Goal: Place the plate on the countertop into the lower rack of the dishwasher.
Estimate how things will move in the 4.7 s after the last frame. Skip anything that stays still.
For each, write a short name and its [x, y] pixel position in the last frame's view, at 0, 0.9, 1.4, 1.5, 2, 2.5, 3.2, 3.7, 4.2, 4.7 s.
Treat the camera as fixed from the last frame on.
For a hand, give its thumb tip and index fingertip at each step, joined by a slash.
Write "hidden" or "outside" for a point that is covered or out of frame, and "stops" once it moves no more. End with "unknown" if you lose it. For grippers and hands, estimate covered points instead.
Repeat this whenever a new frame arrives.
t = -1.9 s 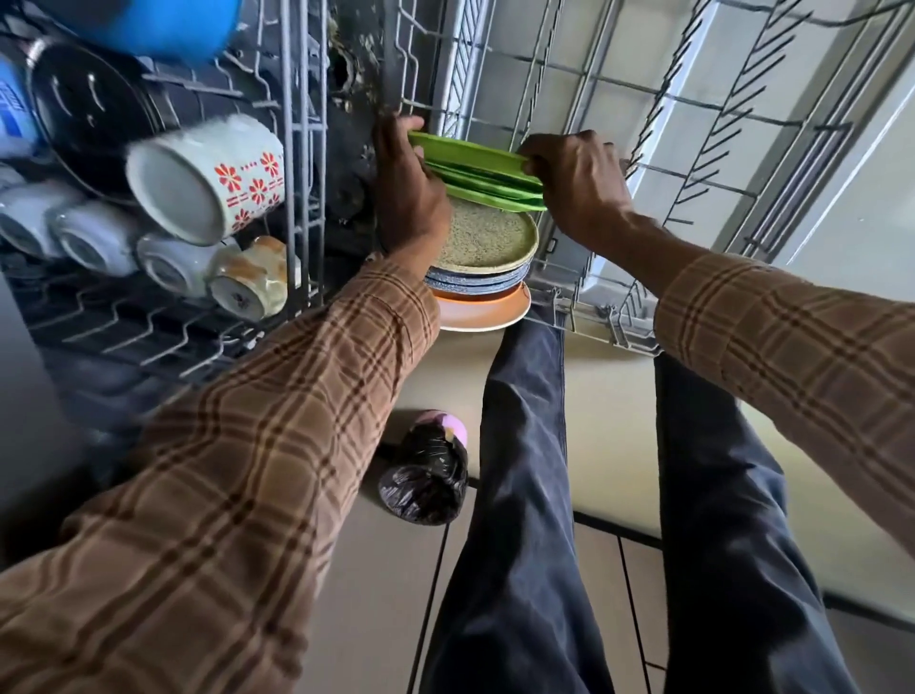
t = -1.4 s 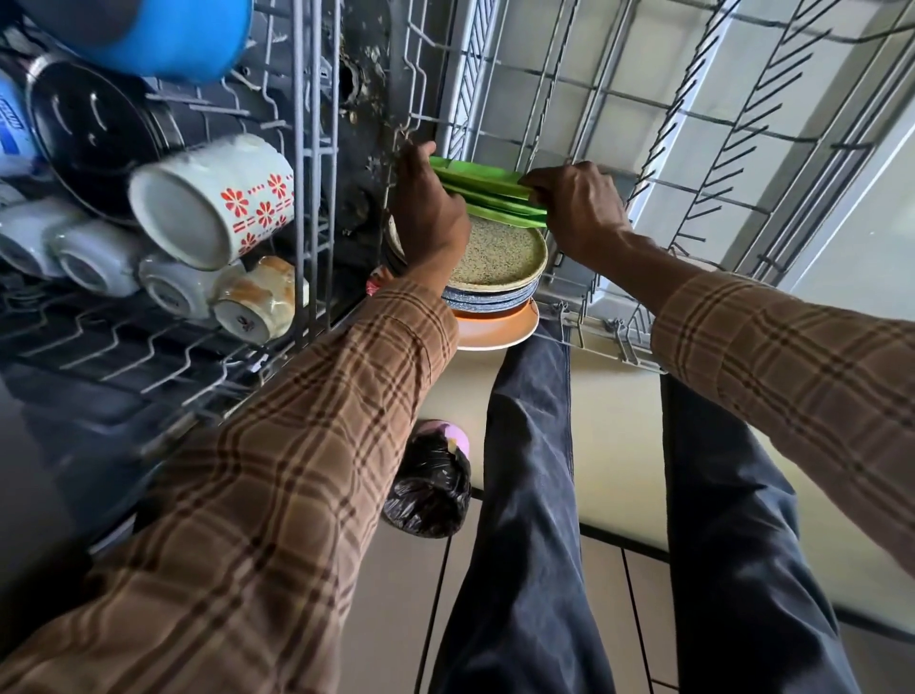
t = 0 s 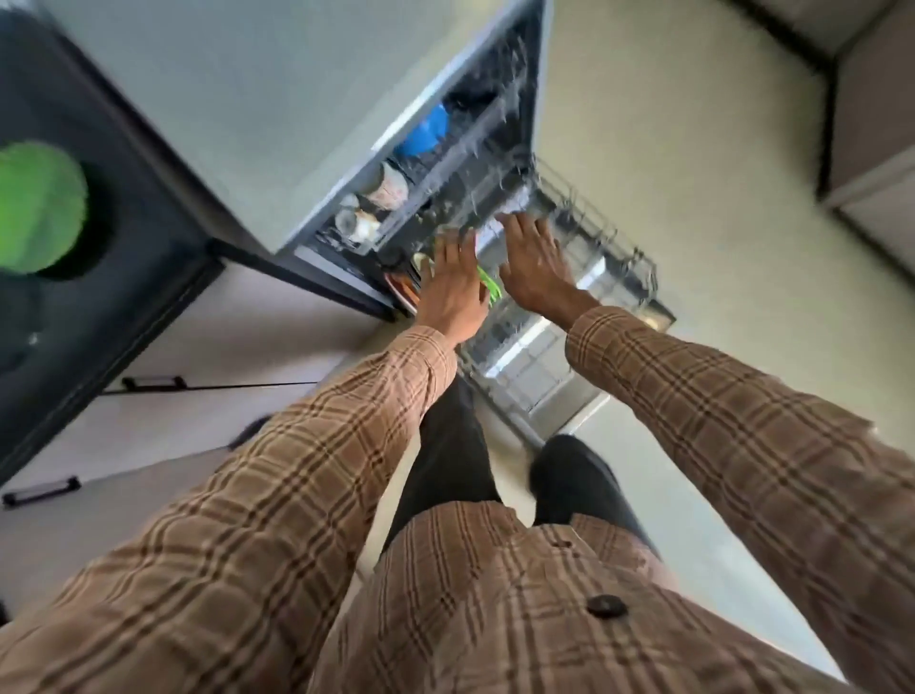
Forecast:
green leaf-shaped plate: hidden outside outside outside outside outside outside [194, 278] [442, 270] [499, 239]
left hand: [486, 287]/[464, 231] outside outside outside outside outside outside [86, 318]/[75, 293] [369, 250]/[376, 236] [461, 211]/[483, 198]
right hand: [511, 260]/[504, 217] outside outside outside outside outside outside [122, 329]/[158, 304] [470, 293]/[457, 284] [531, 255]/[522, 250]

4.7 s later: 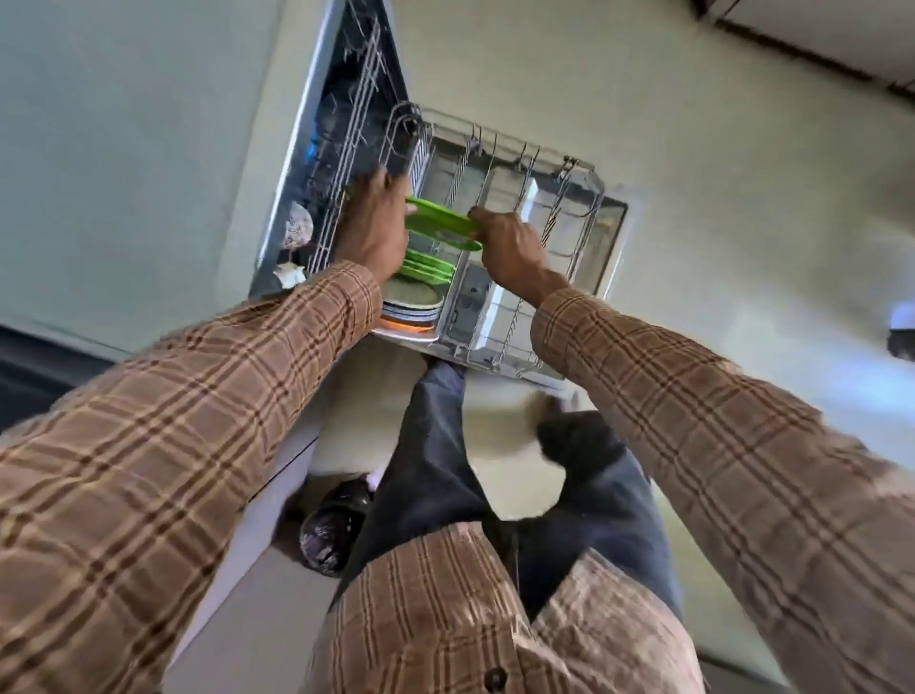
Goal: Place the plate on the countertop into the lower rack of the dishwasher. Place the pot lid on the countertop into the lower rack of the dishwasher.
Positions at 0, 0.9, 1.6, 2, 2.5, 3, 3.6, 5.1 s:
green leaf-shaped plate: [440, 223] [415, 234] [412, 246] [410, 244] [416, 246] [417, 246] [413, 244] [417, 265]
left hand: [388, 217]/[404, 190] [378, 213]/[380, 208] [376, 237]/[380, 225] [378, 241]/[381, 228] [381, 240]/[382, 228] [383, 242]/[388, 234] [381, 254]/[368, 228] [201, 486]/outside
right hand: [492, 231]/[478, 228] [451, 225]/[448, 229] [439, 245]/[432, 251] [430, 251]/[432, 254] [429, 248]/[442, 246] [431, 251]/[436, 257] [466, 277]/[454, 267] [260, 366]/[79, 302]

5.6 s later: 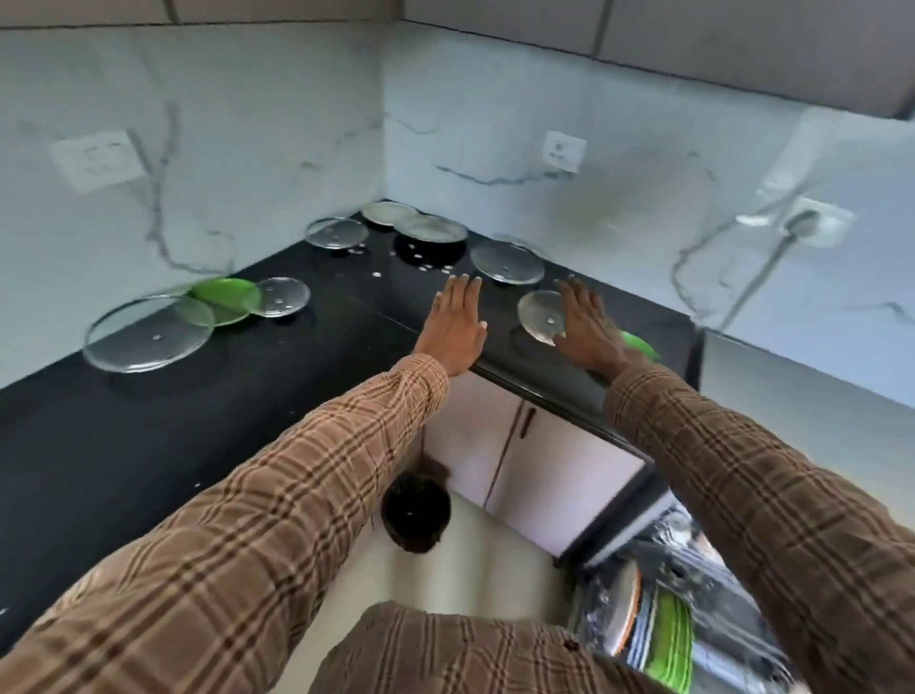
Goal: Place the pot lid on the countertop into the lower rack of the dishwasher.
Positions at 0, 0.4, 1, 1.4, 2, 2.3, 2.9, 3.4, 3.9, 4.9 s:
large glass pot lid: [508, 262] [508, 262] [508, 262] [508, 262] [499, 224] [526, 260] [672, 445] [785, 642] outside [741, 676]
left hand: [484, 321]/[472, 278] [377, 309]/[360, 272] [439, 286]/[432, 260] [453, 262]/[444, 243] [458, 226]/[441, 213] [489, 237]/[486, 250] [639, 394]/[634, 393] [761, 565]/[761, 553] [820, 636]/[810, 625] [743, 638]/[746, 638]
right hand: [558, 340]/[564, 285] [444, 305]/[441, 259] [486, 271]/[486, 282] [504, 268]/[499, 279] [509, 245]/[506, 248] [556, 272]/[553, 277] [709, 487]/[713, 490] outside outside outside

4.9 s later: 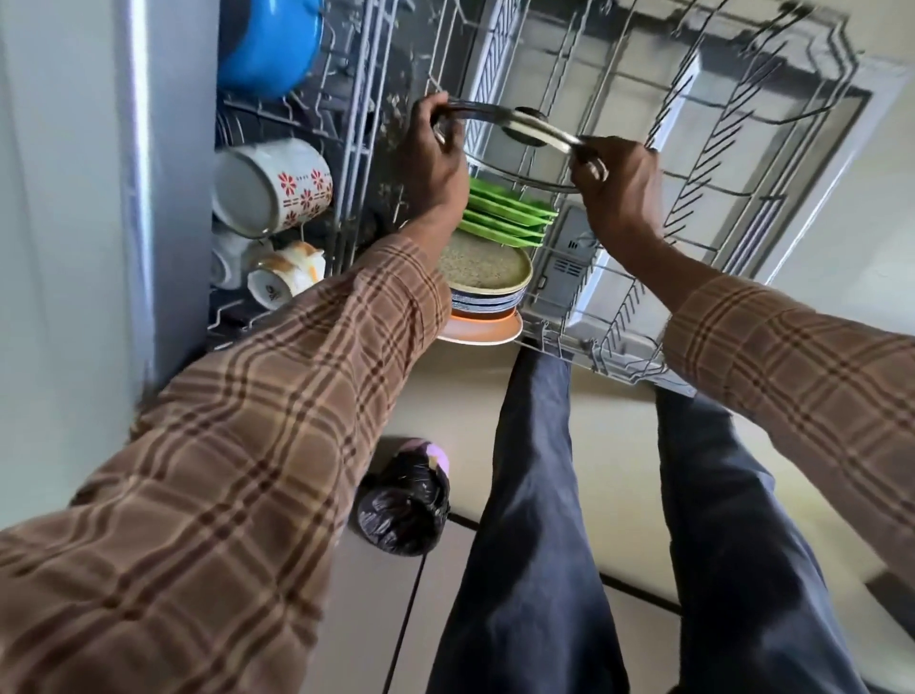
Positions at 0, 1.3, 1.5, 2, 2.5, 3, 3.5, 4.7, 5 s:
large glass pot lid: [518, 143] [517, 172] stops
left hand: [451, 121]/[448, 106] [591, 204]/[514, 124] [664, 198]/outside unknown
right hand: [580, 159]/[572, 165] [711, 171]/[675, 97] [788, 139]/outside unknown

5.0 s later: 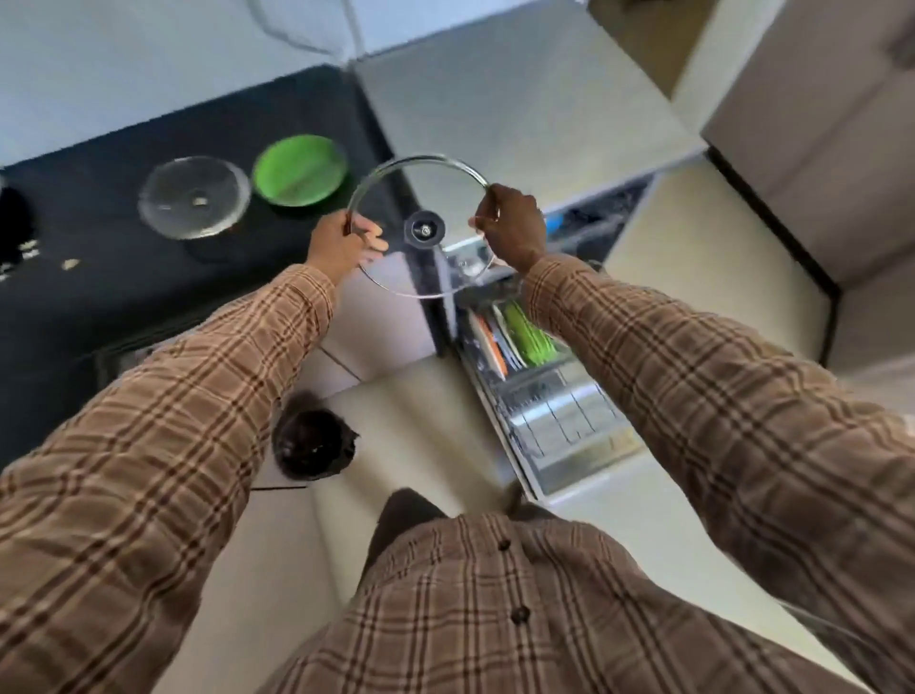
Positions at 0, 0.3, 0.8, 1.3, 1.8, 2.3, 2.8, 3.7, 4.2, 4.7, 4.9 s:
large glass pot lid: [423, 227] [569, 280] [603, 370] [580, 385] [573, 388] stops
left hand: [366, 254]/[372, 243] [527, 265]/[533, 270] [590, 326]/[584, 327] [570, 344]/[571, 343] [564, 352]/[565, 356] [562, 358]/[574, 356] [591, 310]/[608, 293] outside outside outside outside
right hand: [474, 224]/[485, 220] [632, 295]/[631, 293] [643, 388]/[634, 392] [608, 394]/[603, 398] [595, 390]/[595, 391] [598, 405]/[605, 398] [612, 329]/[634, 307] [128, 88]/[64, 8] outside outside outside

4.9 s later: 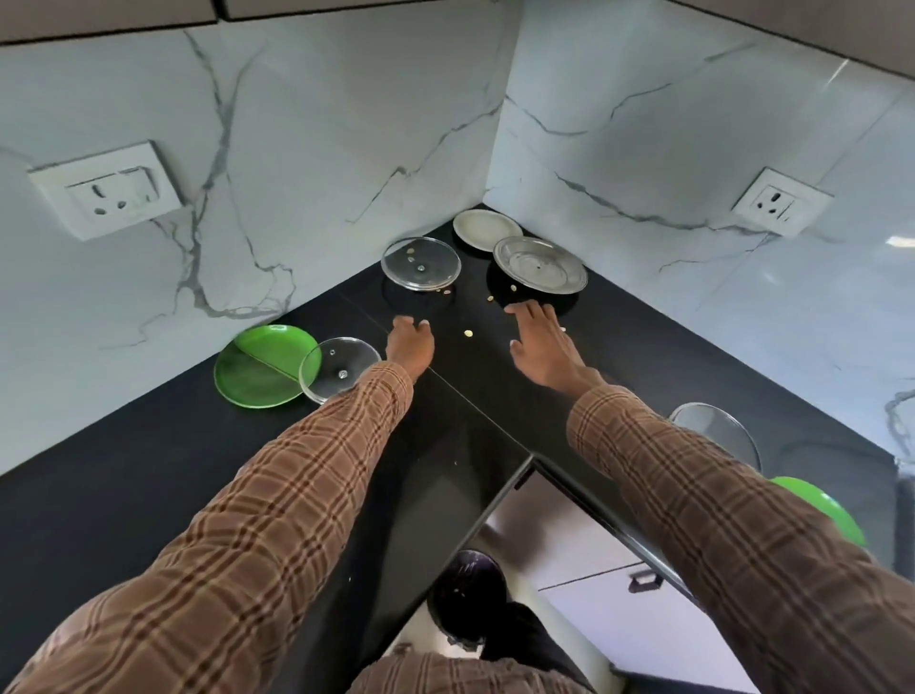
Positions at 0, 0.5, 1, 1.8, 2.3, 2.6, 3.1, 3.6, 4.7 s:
medium glass pot lid: [420, 263] [420, 263] [426, 269] [618, 344] [912, 611] outside outside outside outside
left hand: [426, 322]/[417, 327] [411, 286]/[410, 286] [429, 297]/[424, 301] [563, 344]/[569, 340] [841, 549]/[826, 554] outside outside outside outside
right hand: [519, 342]/[512, 307] [489, 317]/[482, 294] [517, 306]/[514, 293] [655, 372]/[663, 375] outside outside outside outside outside

